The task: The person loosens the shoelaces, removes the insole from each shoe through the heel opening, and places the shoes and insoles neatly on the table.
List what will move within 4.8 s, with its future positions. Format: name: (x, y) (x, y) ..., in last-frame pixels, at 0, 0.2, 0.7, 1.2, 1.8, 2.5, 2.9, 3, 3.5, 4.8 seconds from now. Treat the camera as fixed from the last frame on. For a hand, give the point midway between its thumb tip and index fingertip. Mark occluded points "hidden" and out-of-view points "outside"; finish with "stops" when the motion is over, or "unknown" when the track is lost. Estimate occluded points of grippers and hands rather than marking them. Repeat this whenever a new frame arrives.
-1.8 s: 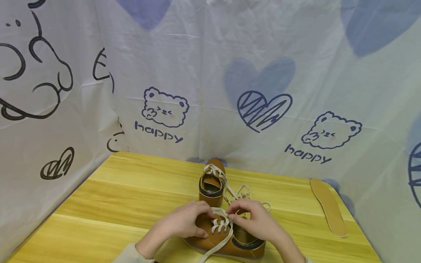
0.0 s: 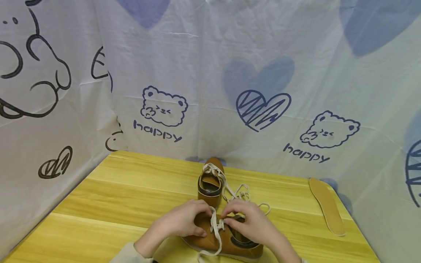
right hand: (220, 215) (221, 216) (222, 217) (224, 213) (224, 210) (225, 212) (228, 206) (228, 206) (224, 211) (232, 204)

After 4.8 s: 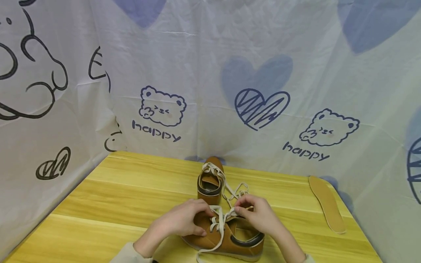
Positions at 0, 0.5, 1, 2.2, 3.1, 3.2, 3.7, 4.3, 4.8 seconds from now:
right hand: (232, 203) (225, 207) (226, 209) (232, 198) (231, 206) (232, 204) (240, 199) (235, 201) (231, 210)

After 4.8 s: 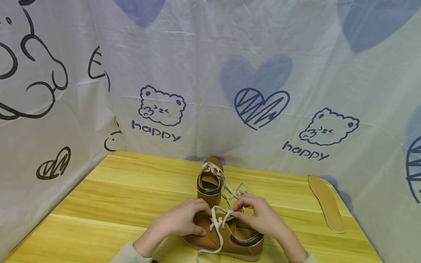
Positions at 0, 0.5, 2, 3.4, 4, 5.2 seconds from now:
right hand: (231, 209) (237, 206) (235, 210) (252, 213) (240, 211) (254, 213)

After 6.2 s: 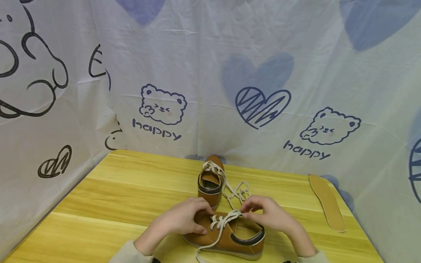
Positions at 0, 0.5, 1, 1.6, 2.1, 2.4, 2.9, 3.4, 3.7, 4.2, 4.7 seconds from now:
right hand: (238, 209) (239, 210) (252, 205) (251, 207) (240, 208) (238, 211) (242, 209) (253, 206) (254, 212) (243, 205) (238, 210)

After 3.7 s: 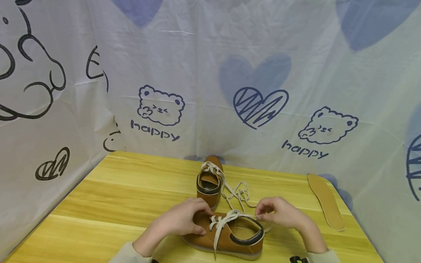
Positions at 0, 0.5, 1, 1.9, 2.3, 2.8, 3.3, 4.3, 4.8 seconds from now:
right hand: (253, 212) (242, 205) (237, 211) (253, 215) (247, 209) (236, 210) (238, 209) (262, 194) (263, 194)

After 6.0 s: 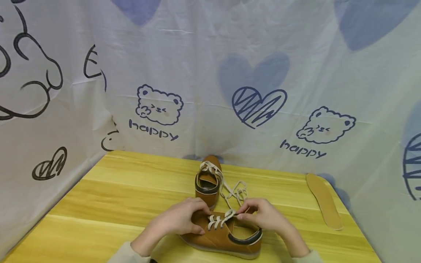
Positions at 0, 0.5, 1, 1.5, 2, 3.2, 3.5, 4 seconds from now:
brown leather shoe: (221, 235) (216, 235) (192, 227) (175, 220) (169, 216) stops
white shoelace: (224, 217) (216, 220) (195, 212) (178, 204) (171, 199) (169, 196) stops
left hand: (205, 219) (198, 218) (186, 218) (172, 209) (162, 203) (153, 204) (158, 201) (161, 179)
right hand: (234, 212) (228, 215) (205, 216) (185, 210) (179, 205) (186, 203) (184, 204) (176, 219)

